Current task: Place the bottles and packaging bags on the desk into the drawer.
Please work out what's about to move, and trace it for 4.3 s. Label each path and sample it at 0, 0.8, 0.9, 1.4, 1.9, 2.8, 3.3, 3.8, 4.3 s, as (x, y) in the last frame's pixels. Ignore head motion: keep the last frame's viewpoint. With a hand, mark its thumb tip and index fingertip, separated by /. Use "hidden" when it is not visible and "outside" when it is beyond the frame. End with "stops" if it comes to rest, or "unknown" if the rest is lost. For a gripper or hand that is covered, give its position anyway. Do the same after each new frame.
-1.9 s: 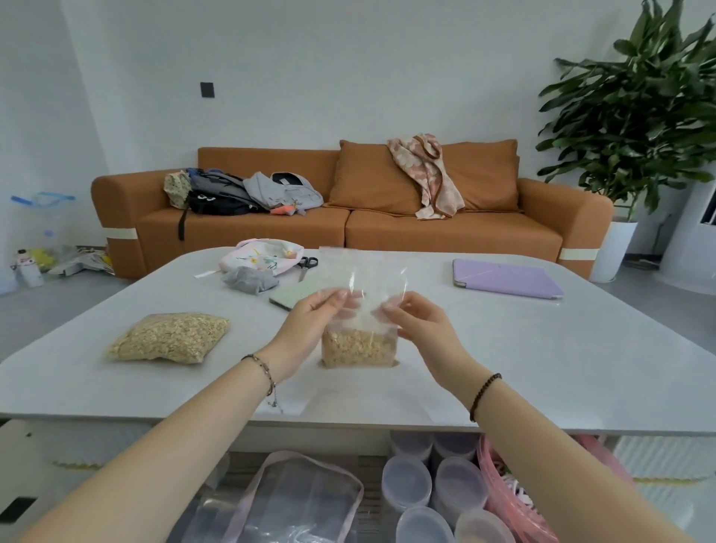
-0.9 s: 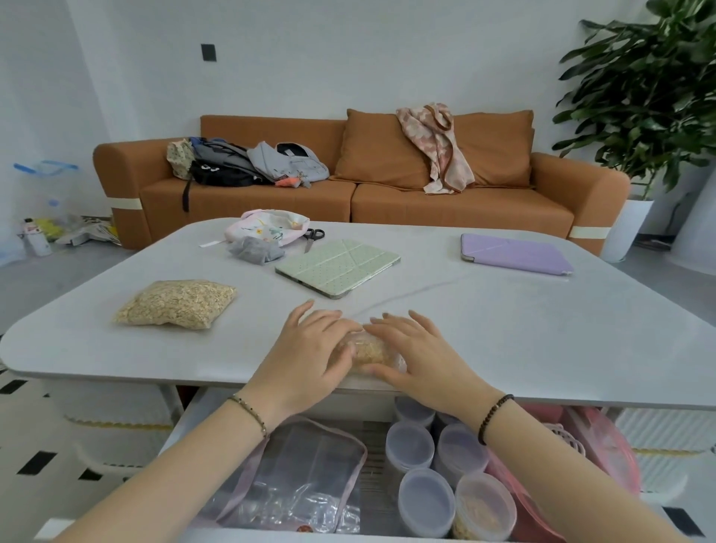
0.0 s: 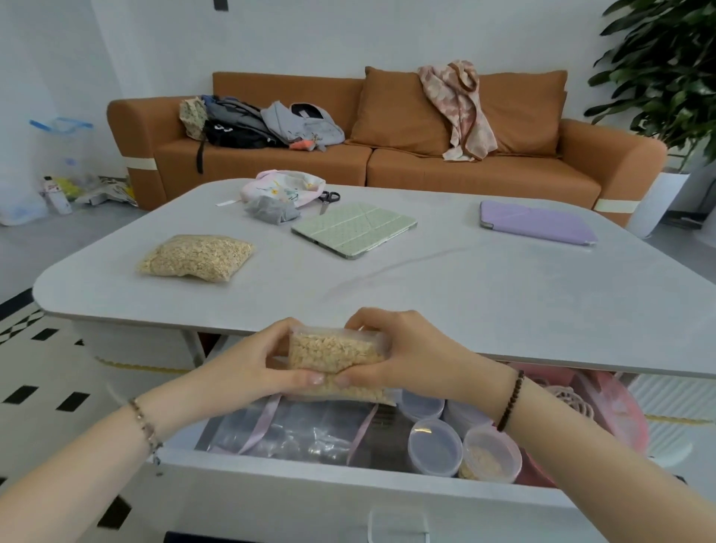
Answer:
small clear bag of oats: (336, 356) (332, 451) stops
large clear bag of oats: (198, 256) (198, 256) (198, 256) (198, 256) (204, 259) (239, 284) (218, 403) (264, 420) (276, 430)
left hand: (323, 380)/(320, 350) (329, 427)/(322, 412) (330, 435)/(321, 422) (272, 309)/(275, 313) (190, 279)/(206, 237) (196, 254)/(219, 272) (218, 366)/(235, 397) (253, 406)/(240, 372) (255, 452)/(284, 374)
right hand: (339, 378)/(346, 340) (344, 445)/(342, 423) (346, 459)/(348, 434) (292, 336)/(293, 341) (213, 286)/(236, 235) (230, 239)/(271, 198) (237, 404)/(243, 371) (282, 430)/(273, 395) (260, 456)/(284, 372)

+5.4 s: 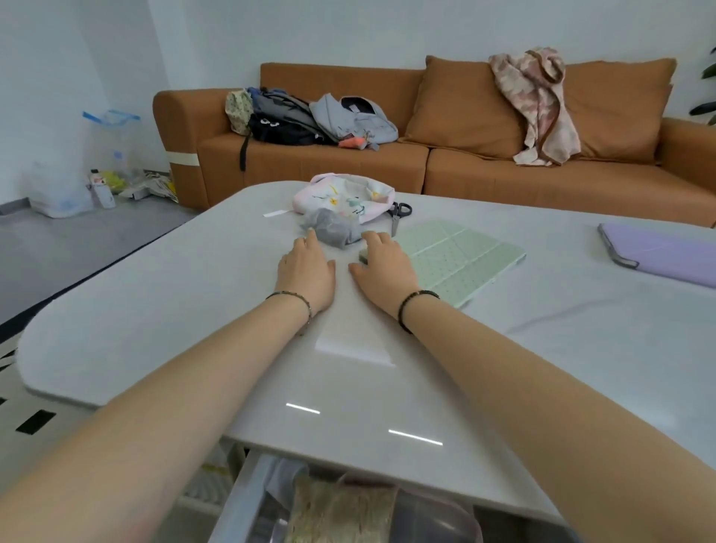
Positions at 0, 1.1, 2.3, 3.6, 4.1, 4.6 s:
crumpled grey packaging bag: (333, 227) (345, 361) outside hidden hidden hidden
white drawer with jars and pink basket: (414, 521) (414, 521) (414, 521) (414, 521) outside outside
left hand: (331, 258)/(307, 229) (340, 336)/(311, 298) outside/(452, 502) outside outside/(502, 515) outside/(485, 461)
right hand: (352, 265)/(363, 240) (361, 368)/(382, 298) outside outside outside outside/(656, 516)

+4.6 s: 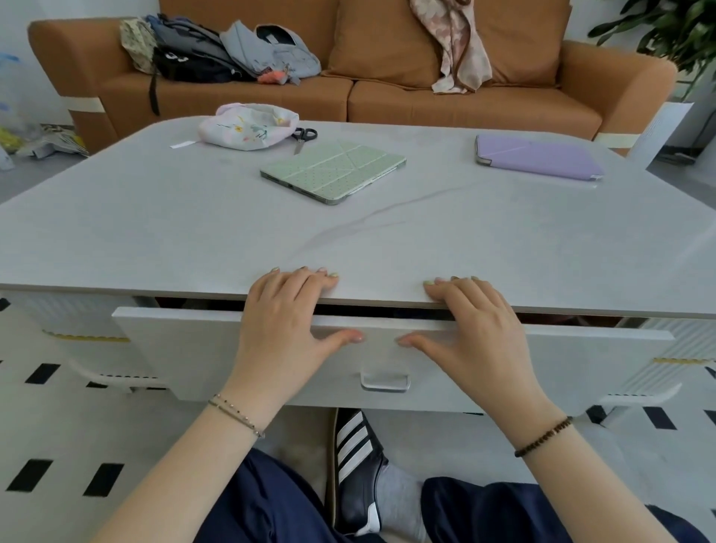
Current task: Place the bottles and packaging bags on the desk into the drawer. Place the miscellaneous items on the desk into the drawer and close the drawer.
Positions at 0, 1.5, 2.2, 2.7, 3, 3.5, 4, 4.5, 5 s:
left hand: (367, 336)/(331, 282) (379, 263)/(348, 202) (335, 141)/(310, 71) (282, 66)/(261, 5) outside outside unknown
right hand: (402, 337)/(432, 294) (447, 266)/(457, 217) (354, 130)/(366, 77) (322, 46)/outside outside outside unknown

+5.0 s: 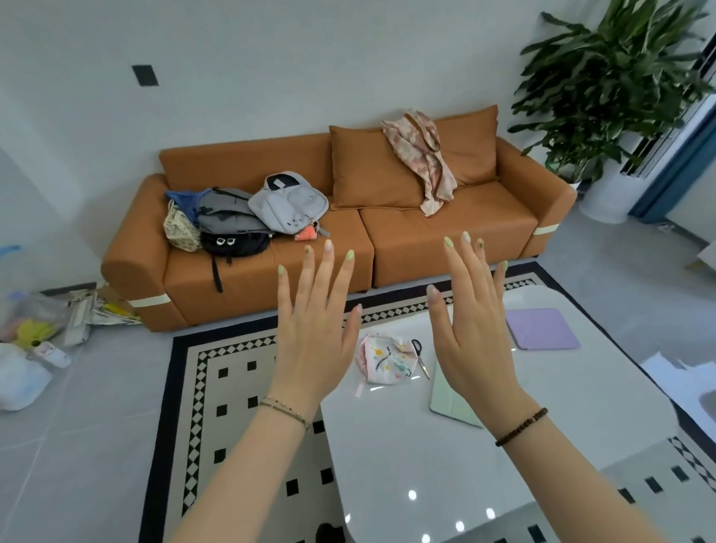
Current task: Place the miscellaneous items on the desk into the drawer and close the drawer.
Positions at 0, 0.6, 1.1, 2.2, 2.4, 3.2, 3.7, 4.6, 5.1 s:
white drawer with wood-grain bottom: hidden hidden hidden (402, 449) (402, 449) (402, 449) (402, 449) (436, 346) (432, 332)
left hand: (354, 304)/(342, 255) (257, 195)/(253, 160) (254, 150)/(255, 121) (414, 123)/(430, 111) (436, 144)/(454, 134) (480, 232)/(497, 238) (453, 280)/(463, 288) (449, 300)/(450, 307) (447, 298)/(446, 303)
right hand: (438, 284)/(450, 241) (290, 179)/(305, 153) (270, 143)/(287, 126) (414, 122)/(433, 121) (433, 143)/(452, 145) (468, 234)/(475, 246) (445, 283)/(450, 293) (429, 318)/(434, 328) (425, 309)/(429, 320)

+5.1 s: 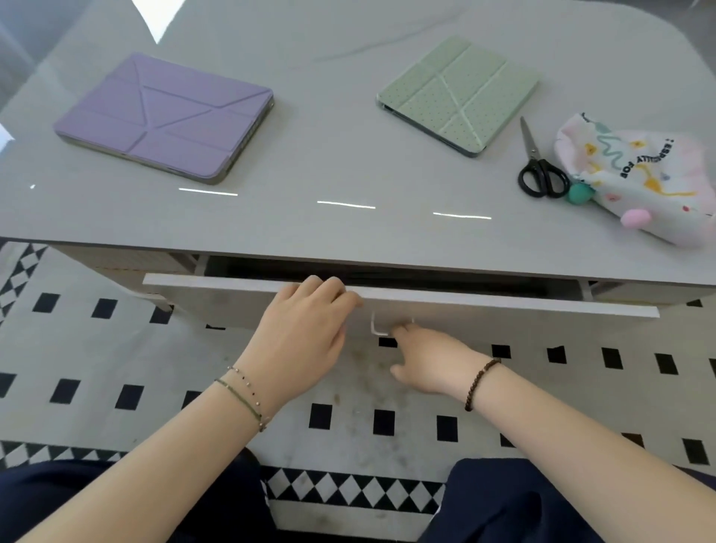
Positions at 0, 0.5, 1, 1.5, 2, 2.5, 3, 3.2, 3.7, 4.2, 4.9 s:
white drawer with wood-grain bottom: (392, 308) (394, 316) (393, 348) (392, 368) stops
pink and white printed pouch: (638, 181) (638, 181) (638, 181) (638, 181) (638, 181) (638, 181) (630, 167) (635, 135) (492, 292) (502, 357) (504, 346)
left hand: (337, 322)/(356, 303) (347, 344)/(346, 317) (339, 396)/(338, 382) (333, 427)/(333, 410) (388, 388)/(378, 382) (413, 280)/(414, 279) (420, 302)/(425, 287) (465, 272)/(453, 274) (456, 340)/(485, 300) (455, 384)/(473, 387) (462, 374)/(471, 360)
right hand: (396, 362)/(392, 331) (446, 342)/(445, 318) (470, 404)/(475, 412) (485, 433)/(493, 446) (431, 396)/(457, 392) (597, 231)/(607, 194) (655, 201)/(654, 194) (707, 175)/outside (602, 349)/(609, 351) (585, 383)/(573, 392) (553, 381)/(533, 361)

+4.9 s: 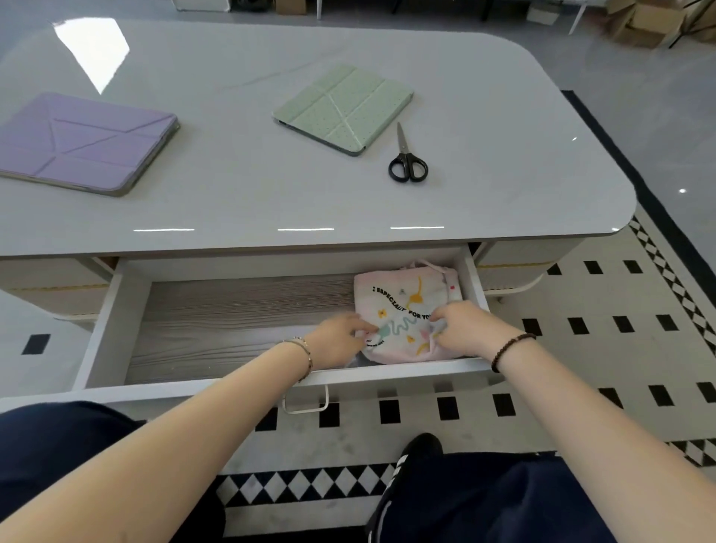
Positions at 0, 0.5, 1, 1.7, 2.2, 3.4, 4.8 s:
black-handled scissors: (406, 159) (406, 159) (406, 159) (402, 192) (321, 302) (323, 332) (323, 332)
tablet in green cover: (343, 107) (343, 107) (343, 107) (343, 107) (343, 107) (343, 107) (300, 173)
left hand: (365, 339)/(376, 328) (367, 355)/(383, 346) (306, 230)/(321, 237) (270, 262)/(285, 221) (227, 265)/(238, 225) (227, 243)/(238, 217) (263, 235)/(228, 192)
right hand: (440, 332)/(429, 321) (416, 341)/(417, 335) (385, 212)/(380, 218) (417, 205)/(426, 203) (332, 327)/(344, 327) (283, 220)/(282, 245) (291, 254)/(357, 192)

